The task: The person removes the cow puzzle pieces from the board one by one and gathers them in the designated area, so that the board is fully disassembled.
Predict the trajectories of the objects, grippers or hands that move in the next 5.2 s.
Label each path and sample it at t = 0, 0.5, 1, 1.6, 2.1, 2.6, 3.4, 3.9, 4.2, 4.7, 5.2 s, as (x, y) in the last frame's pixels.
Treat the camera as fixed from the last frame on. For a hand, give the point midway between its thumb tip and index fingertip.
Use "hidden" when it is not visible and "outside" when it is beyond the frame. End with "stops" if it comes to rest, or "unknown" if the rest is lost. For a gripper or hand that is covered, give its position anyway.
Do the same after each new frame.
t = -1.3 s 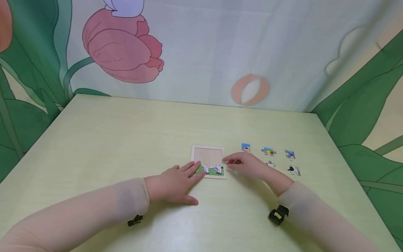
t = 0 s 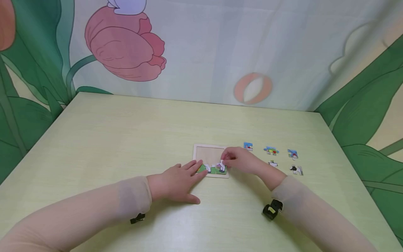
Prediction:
green puzzle piece with cow's hind legs: (222, 169) (232, 170) (254, 175) (278, 178) (296, 181) (303, 184) (304, 188) stops
green puzzle piece with cow's front legs: (211, 169) (211, 169) (211, 169) (211, 169) (211, 169) (211, 169) (211, 169) (211, 169) (210, 169) (210, 168) (235, 169)
right hand: (220, 159) (230, 161) (249, 164) (271, 167) (286, 171) (293, 174) (260, 164) (216, 162) (214, 165) (213, 162) (236, 162)

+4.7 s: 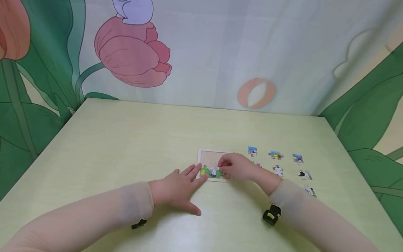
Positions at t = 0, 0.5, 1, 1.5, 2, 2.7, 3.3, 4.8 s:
green puzzle piece with cow's front legs: (215, 172) (239, 173) (268, 178) (276, 184) (283, 190) (283, 191) hidden hidden
green puzzle piece with yellow patch: (205, 171) (205, 171) (205, 171) (205, 171) (205, 171) (205, 171) (205, 171) (232, 172)
right hand: (218, 166) (240, 166) (266, 170) (273, 176) (278, 181) (256, 169) (212, 166) (233, 165)

